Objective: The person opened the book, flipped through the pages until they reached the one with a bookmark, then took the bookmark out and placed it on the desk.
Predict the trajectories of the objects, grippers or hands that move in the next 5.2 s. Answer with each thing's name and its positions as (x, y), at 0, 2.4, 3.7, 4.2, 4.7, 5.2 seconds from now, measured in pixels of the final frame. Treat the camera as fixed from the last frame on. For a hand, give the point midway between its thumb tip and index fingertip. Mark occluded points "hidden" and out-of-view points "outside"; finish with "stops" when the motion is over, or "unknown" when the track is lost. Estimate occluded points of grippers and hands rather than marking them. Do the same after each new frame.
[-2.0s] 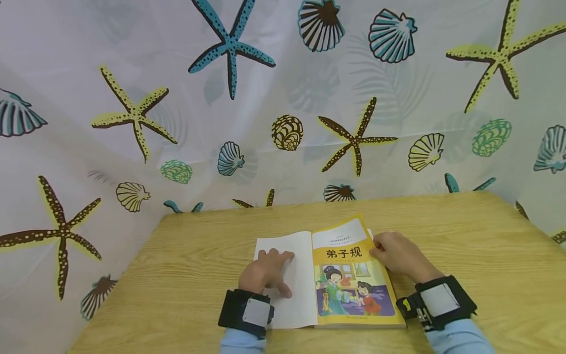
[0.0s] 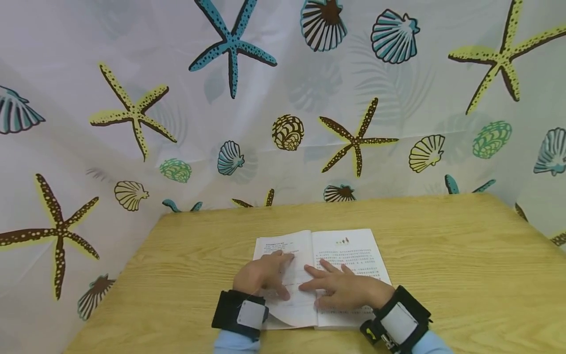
left hand: (293, 272) (285, 276) (286, 291) stops

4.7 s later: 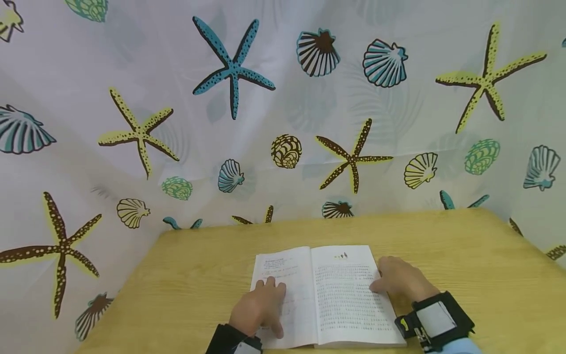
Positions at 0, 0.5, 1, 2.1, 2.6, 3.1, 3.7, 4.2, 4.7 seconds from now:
left hand: (284, 307) (285, 308) (284, 307) (284, 301) (278, 263) (289, 299) (289, 304) stops
right hand: (371, 276) (371, 264) (370, 265) (315, 309) (316, 307) (316, 307) (341, 283) (365, 271) (367, 268)

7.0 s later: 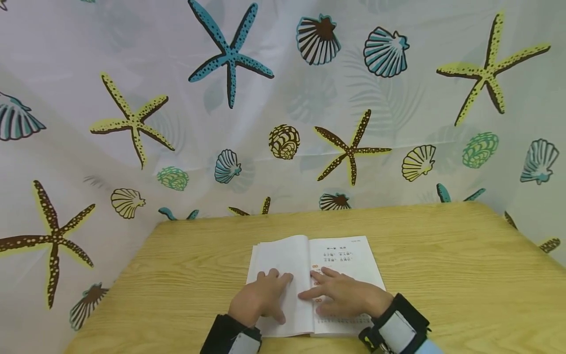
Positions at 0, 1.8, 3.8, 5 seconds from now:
right hand: (309, 300) (366, 262) (310, 299) (364, 271)

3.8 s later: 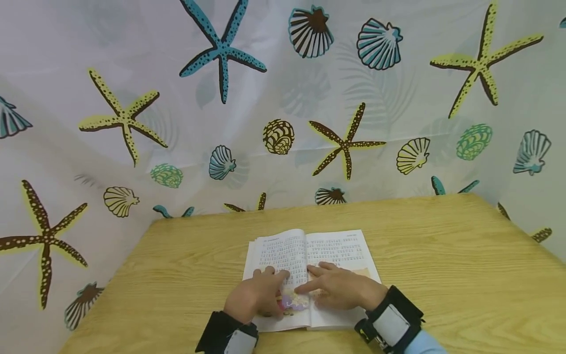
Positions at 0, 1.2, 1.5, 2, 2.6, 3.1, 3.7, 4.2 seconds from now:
right hand: (306, 294) (360, 265) (365, 260) (363, 259) (354, 248) (309, 280) (307, 294) (306, 293)

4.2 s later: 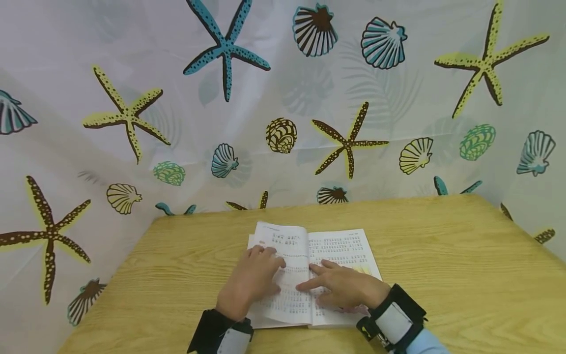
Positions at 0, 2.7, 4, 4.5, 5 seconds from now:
left hand: (286, 275) (300, 289) (296, 290) (293, 232) unknown
right hand: (308, 292) (368, 253) (311, 291) stops

